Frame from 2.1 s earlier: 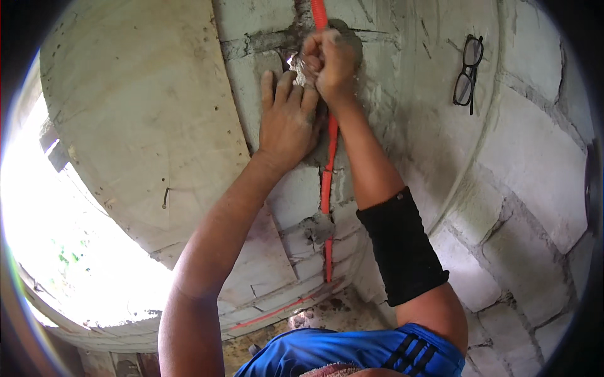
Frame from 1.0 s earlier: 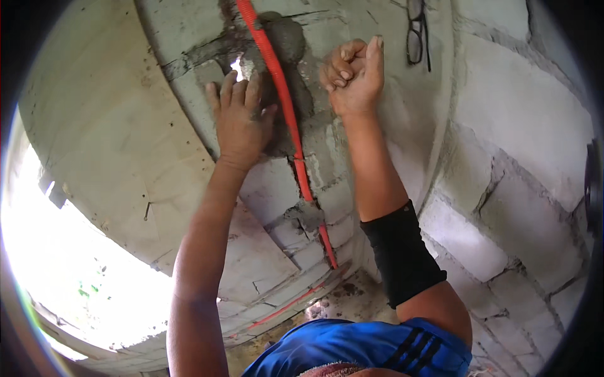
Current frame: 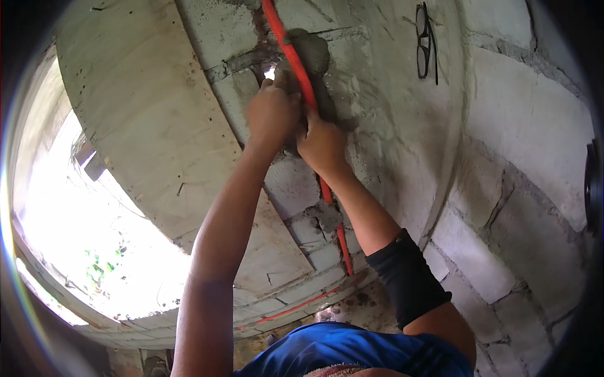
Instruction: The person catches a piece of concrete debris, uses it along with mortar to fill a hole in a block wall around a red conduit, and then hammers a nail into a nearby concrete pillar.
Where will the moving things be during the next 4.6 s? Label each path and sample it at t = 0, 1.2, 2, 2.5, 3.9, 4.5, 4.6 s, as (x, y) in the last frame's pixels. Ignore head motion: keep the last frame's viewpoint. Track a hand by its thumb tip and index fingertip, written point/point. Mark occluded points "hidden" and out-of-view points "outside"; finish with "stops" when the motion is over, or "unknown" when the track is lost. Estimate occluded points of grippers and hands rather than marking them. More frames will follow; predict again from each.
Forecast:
large gray concrete chunk: (288, 83) (314, 58) (195, 355) outside (210, 323) (294, 98) (293, 90)
left hand: (296, 95)/(281, 75) (338, 106)/(319, 81) (192, 361)/(187, 353) outside (195, 333)/(190, 302) (226, 265)/(223, 245) (224, 259)/(221, 240)
right hand: (295, 125)/(303, 108) (321, 129)/(342, 99) (211, 350)/(206, 341) (168, 363)/(171, 361) (208, 343)/(222, 323) (290, 115)/(317, 91) (288, 110)/(311, 87)

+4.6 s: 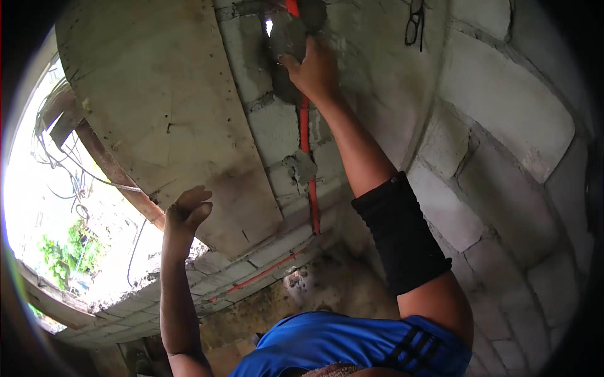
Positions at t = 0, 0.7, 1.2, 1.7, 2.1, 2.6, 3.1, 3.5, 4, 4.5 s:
large gray concrete chunk: (288, 41) (280, 38) (281, 39) (281, 39) (281, 36) (285, 51) (279, 44) (276, 51) (283, 44) (281, 40)
left hand: (208, 209)/(203, 190) (248, 27)/(257, 6) (272, 33)/(275, 17) (276, 28)/(276, 16) (268, 27)/(276, 13) (276, 27)/(279, 11) (268, 29)/(278, 12) (273, 23)/(283, 4) (268, 24)/(278, 9) (274, 32)/(282, 14)
right hand: (282, 58)/(305, 40) (275, 59)/(296, 37) (279, 52)/(290, 40) (281, 51)/(292, 43) (283, 52)/(293, 41) (280, 38)/(288, 37) (276, 39)/(287, 36) (275, 37)/(289, 35) (299, 25)/(311, 25) (305, 38)/(291, 52)

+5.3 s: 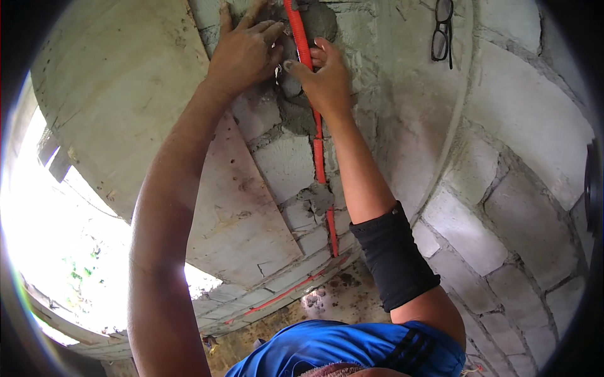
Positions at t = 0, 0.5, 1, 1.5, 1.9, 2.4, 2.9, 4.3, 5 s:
left hand: (275, 45)/(283, 23) (278, 46)/(287, 25) (278, 57)/(282, 30) (283, 48)/(283, 27) (282, 48)/(283, 28) (281, 48)/(280, 27) (284, 47)/(281, 21) (287, 50)/(282, 30) (284, 45)/(280, 35)
right hand: (290, 65)/(318, 41) (287, 71)/(302, 45) (286, 70)/(302, 46) (290, 65)/(300, 49) (289, 68)/(304, 47) (288, 63)/(300, 55) (289, 63)/(301, 53) (296, 66)/(314, 44) (290, 71)/(311, 49)

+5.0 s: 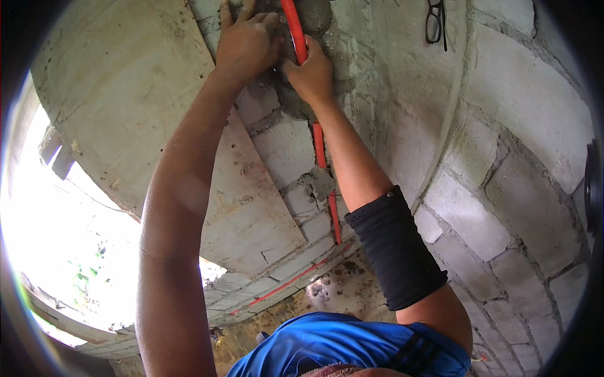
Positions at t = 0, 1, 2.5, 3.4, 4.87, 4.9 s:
left hand: (277, 34)/(272, 25) (279, 31)/(277, 15) (279, 29)/(278, 14) (277, 31)/(275, 15) (265, 31)/(276, 14) (265, 31)/(277, 14)
right hand: (284, 59)/(303, 37) (293, 118)/(302, 95) (257, 90)/(276, 72) (328, 85)/(331, 59) (252, 87)/(271, 58) (252, 87)/(270, 59)

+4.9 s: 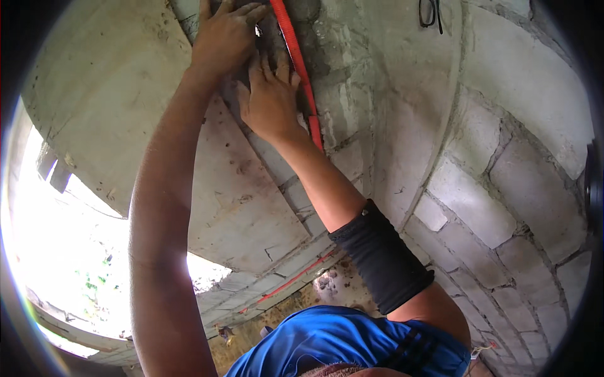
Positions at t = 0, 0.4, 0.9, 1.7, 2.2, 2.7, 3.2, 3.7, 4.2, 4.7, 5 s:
left hand: (253, 24)/(264, 6) (253, 26)/(264, 6) (260, 24)/(265, 8) (264, 24)/(265, 8) (267, 24)/(267, 6) (267, 24)/(266, 7) (267, 27)/(269, 6) (264, 18)/outside (210, 189)/(204, 170) outside outside
right hand: (244, 83)/(260, 52) (250, 79)/(268, 50) (302, 84)/(309, 76) (292, 90)/(298, 82) (258, 106)/(282, 79) (273, 100)/(287, 81) (277, 82)/(291, 62) (314, 94)/(322, 84) (335, 77)/(339, 71) (322, 62)/(333, 52) (322, 157)/(315, 154)

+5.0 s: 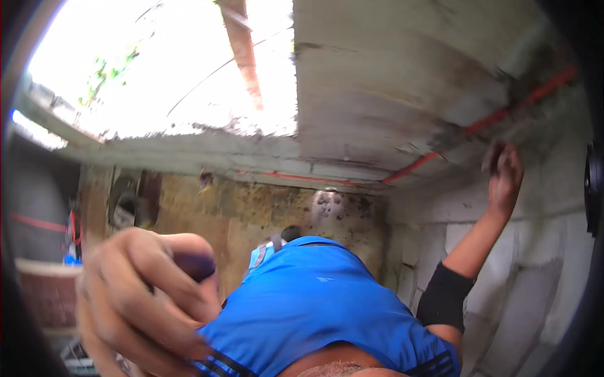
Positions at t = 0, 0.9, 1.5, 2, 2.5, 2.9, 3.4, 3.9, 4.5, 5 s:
small concrete fragments: hidden hidden hidden (269, 130) (252, 200) (231, 201) (230, 201) (235, 168) (276, 208) (347, 249)
left hand: outside (182, 212)/(186, 178) (169, 181)/(173, 163) (149, 179)/(149, 169) (117, 129)/(116, 123) (120, 125)/(121, 123) (119, 130)/(119, 128) (141, 116)/(144, 107) (199, 145)/(209, 135) (245, 82)/(270, 51)
right hand: (503, 154)/(496, 142) (306, 119)/(308, 113) (314, 119)/(318, 121) (268, 127)/(269, 127) (250, 188)/(252, 191) (229, 189)/(232, 193) (231, 189)/(233, 193) (233, 168)/(238, 166) (277, 214)/(286, 206) (355, 253)/(357, 246)

